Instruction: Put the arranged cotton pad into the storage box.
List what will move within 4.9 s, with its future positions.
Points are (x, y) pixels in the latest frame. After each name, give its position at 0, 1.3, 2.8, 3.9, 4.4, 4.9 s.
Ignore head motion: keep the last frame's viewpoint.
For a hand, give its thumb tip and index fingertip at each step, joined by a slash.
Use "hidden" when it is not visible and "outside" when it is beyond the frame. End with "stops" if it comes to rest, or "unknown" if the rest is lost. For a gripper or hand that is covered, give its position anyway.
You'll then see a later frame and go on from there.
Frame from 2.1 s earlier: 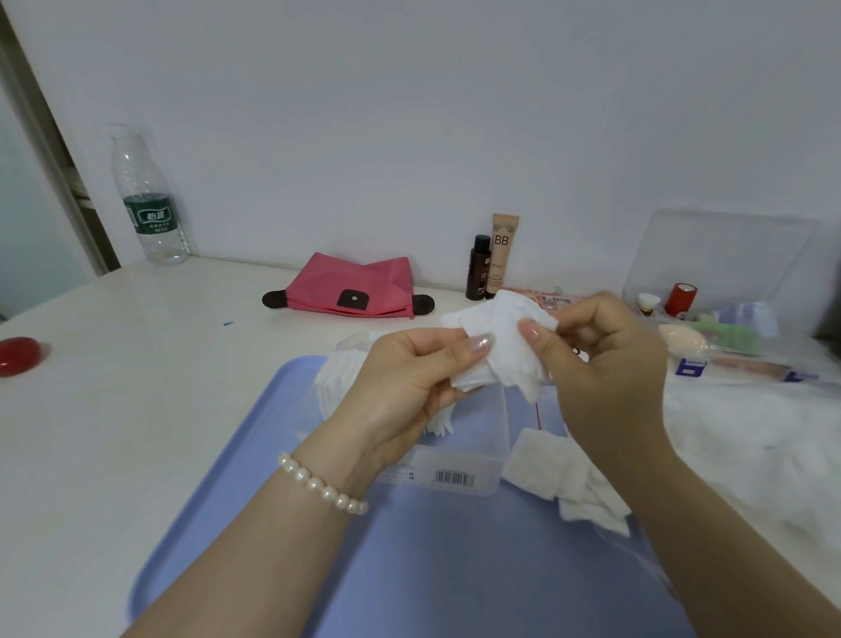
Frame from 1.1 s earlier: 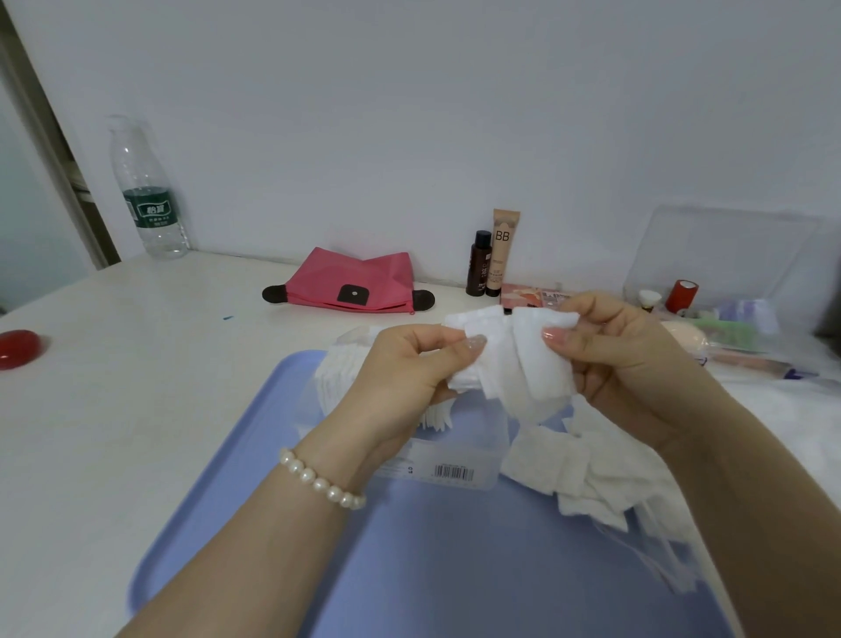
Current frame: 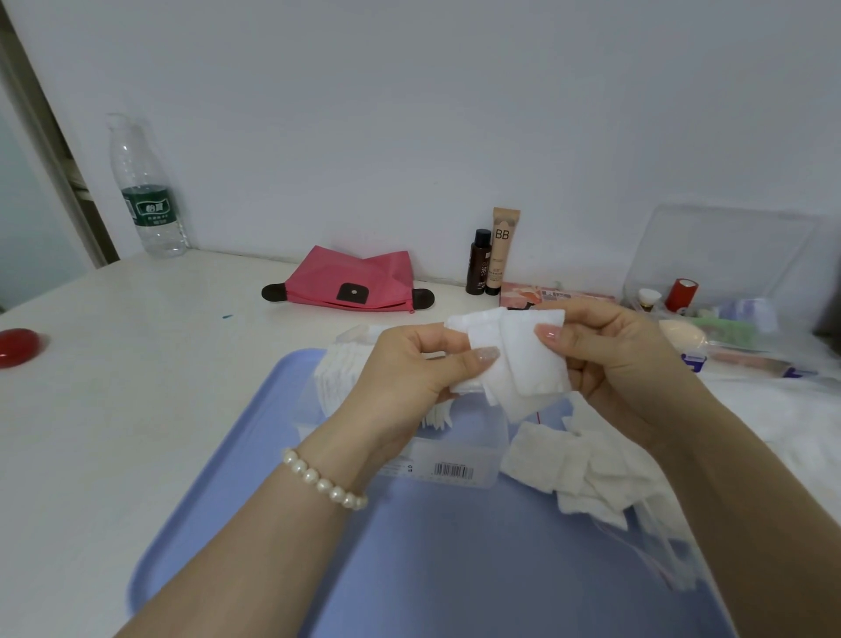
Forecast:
neat stack of white cotton pads: (510, 355) (501, 369) (520, 347) (471, 343) (476, 353) (484, 351)
single white cotton pad: (536, 456) (536, 456) (536, 456) (527, 453) (549, 388) (538, 359)
left hand: (495, 357)/(486, 365) (496, 352)/(495, 359) (485, 384)/(501, 349) (453, 347)/(488, 353) (459, 351)/(497, 346) (487, 384)/(514, 353)
right hand: (541, 333)/(525, 315) (506, 359)/(498, 340) (545, 336)/(549, 303) (529, 434)/(529, 414) (528, 393)/(534, 360) (517, 340)/(506, 341)

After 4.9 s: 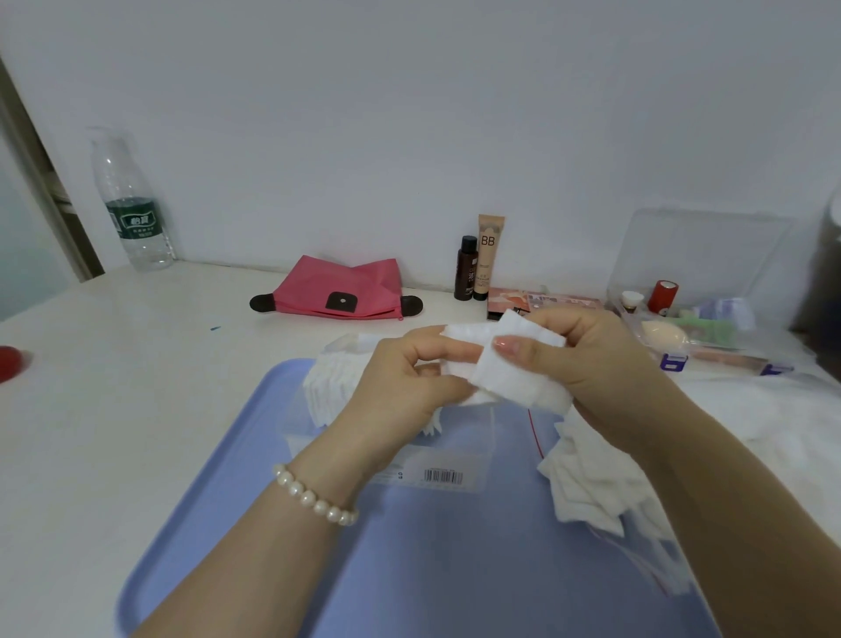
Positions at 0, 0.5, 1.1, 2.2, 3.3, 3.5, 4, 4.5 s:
neat stack of white cotton pads: (469, 358) (508, 388) (504, 367) (500, 383) (477, 363) (478, 367) (477, 354) (481, 350)
left hand: (474, 390)/(498, 359) (486, 420)/(509, 371) (490, 383)/(486, 346) (478, 394)/(493, 319) (497, 354)/(479, 296) (499, 355)/(468, 294) (459, 306)/(462, 260) (448, 391)/(445, 373)
right hand: (499, 346)/(490, 347) (480, 369)/(485, 373) (521, 337)/(517, 310) (502, 369)/(488, 314) (501, 338)/(475, 333) (513, 317)/(476, 324) (457, 354)/(446, 347) (467, 344)/(499, 348)

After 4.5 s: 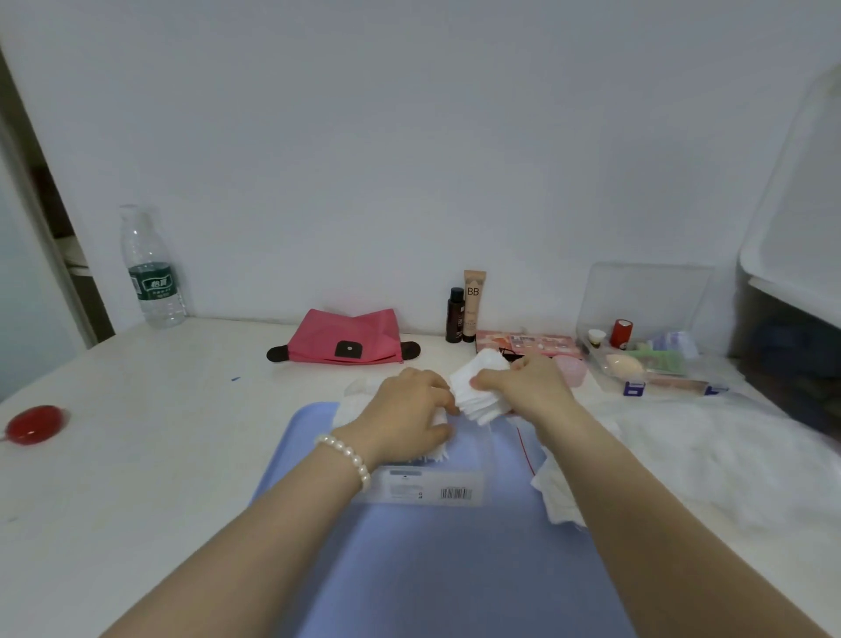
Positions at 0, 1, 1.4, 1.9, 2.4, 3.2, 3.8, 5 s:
neat stack of white cotton pads: (480, 387) (431, 425) (432, 416) (464, 424) (461, 422) (473, 427) stops
clear plastic zip bag of cotton pads: (696, 454) (696, 454) (696, 454) (696, 454) (696, 454) (741, 467) (761, 471) (770, 470)
left hand: (454, 422)/(450, 408) (425, 434)/(432, 406) (450, 440)/(437, 387) (466, 455)/(435, 397) (448, 440)/(434, 355) (477, 394)/(466, 370) (544, 477)/(540, 485) (555, 455)/(563, 454)
right hand: (468, 382)/(494, 384) (458, 409)/(464, 391) (456, 407)/(465, 389) (482, 438)/(491, 394) (470, 426)/(464, 393) (532, 375)/(519, 365) (564, 484)/(588, 446) (602, 407)/(613, 435)

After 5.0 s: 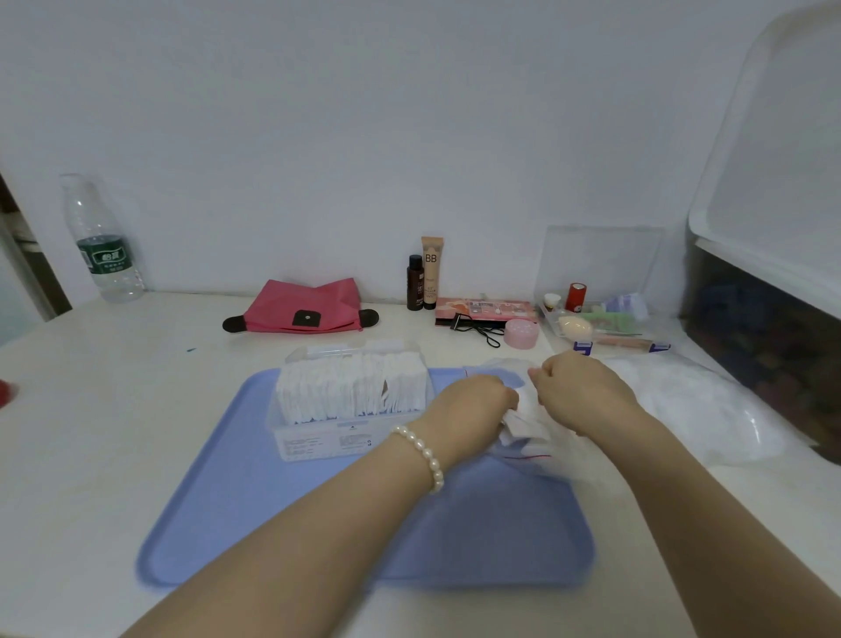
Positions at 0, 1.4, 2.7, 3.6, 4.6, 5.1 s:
loose bunch of white cotton pads: (522, 421) (369, 337) (391, 340) (381, 348) (387, 356) (389, 361)
clear plastic zip bag of cotton pads: (664, 408) (546, 371) stops
left hand: (491, 409)/(501, 408) (385, 334)/(382, 321) (400, 346)/(412, 325) (399, 367)/(413, 337) (396, 369)/(397, 357) (401, 373)/(399, 364)
right hand: (536, 362)/(547, 388) (392, 359)/(407, 346) (414, 321)/(424, 321) (397, 340)/(404, 324) (435, 359)/(430, 358) (411, 375)/(412, 364)

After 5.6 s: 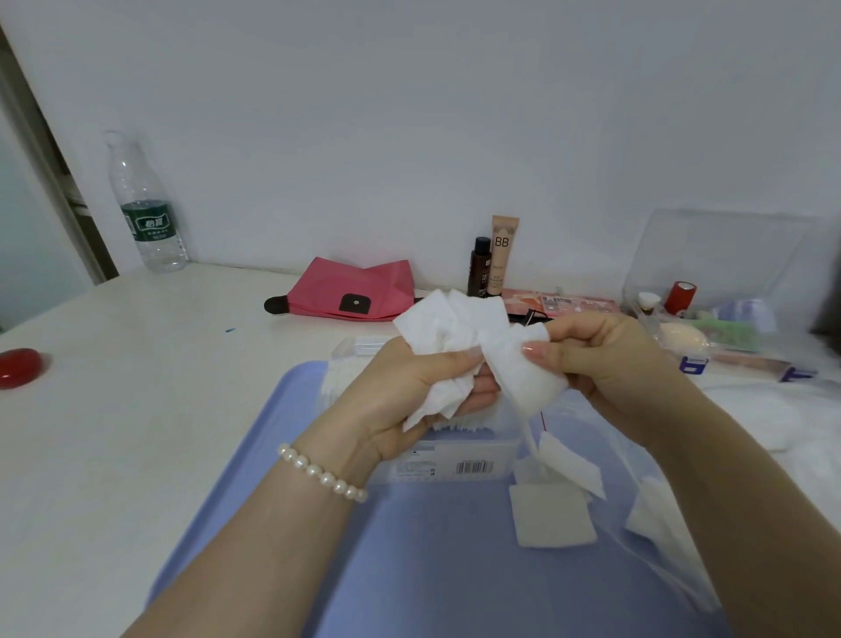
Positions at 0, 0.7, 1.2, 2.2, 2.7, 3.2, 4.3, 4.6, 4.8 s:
loose bunch of white cotton pads: (467, 349) (462, 342) (479, 352) (457, 352) (473, 362) (464, 370) (463, 376) (457, 369) (466, 356)
left hand: (486, 354)/(498, 336) (477, 353)/(494, 331) (495, 370)/(516, 339) (451, 321)/(505, 335) (456, 329)/(503, 325) (471, 345)/(521, 354) (462, 340)/(513, 349) (475, 350)/(514, 354) (453, 335)/(493, 342)
right hand: (529, 355)/(517, 345) (553, 329)/(521, 320) (518, 326)/(513, 314) (589, 280)/(564, 268) (502, 364)/(494, 350) (474, 378)/(471, 356) (460, 373)/(465, 347) (474, 366)/(485, 354) (517, 353)/(533, 329)

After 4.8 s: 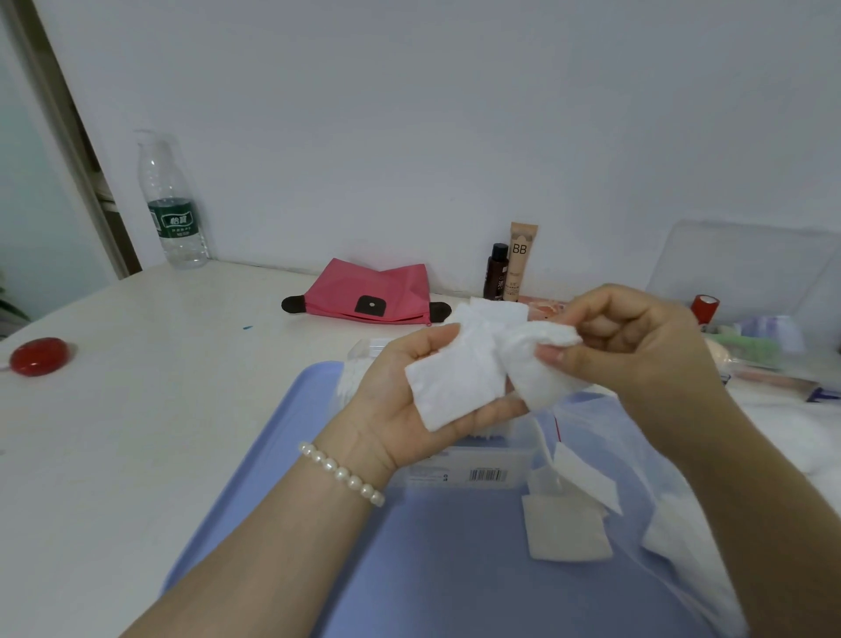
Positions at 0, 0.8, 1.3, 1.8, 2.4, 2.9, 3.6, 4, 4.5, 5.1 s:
loose bunch of white cotton pads: (484, 362) (458, 341) (462, 340) (459, 330) (489, 335) (493, 335) (519, 326) (516, 358) (503, 362) (483, 360)
left hand: (471, 340)/(509, 349) (433, 309)/(486, 298) (439, 312)/(497, 306) (417, 303)/(468, 296) (460, 310)/(504, 311) (462, 315)/(526, 318) (476, 339)/(499, 322) (475, 324)/(534, 335) (452, 289)/(538, 326) (469, 320)/(529, 342)
right hand: (537, 360)/(554, 337) (478, 358)/(454, 354) (468, 354)/(483, 354) (492, 337)/(499, 348) (509, 344)/(506, 327) (495, 337)/(521, 325) (537, 311)/(544, 302) (527, 349)/(520, 334) (496, 350)/(517, 333) (459, 379)/(476, 356)

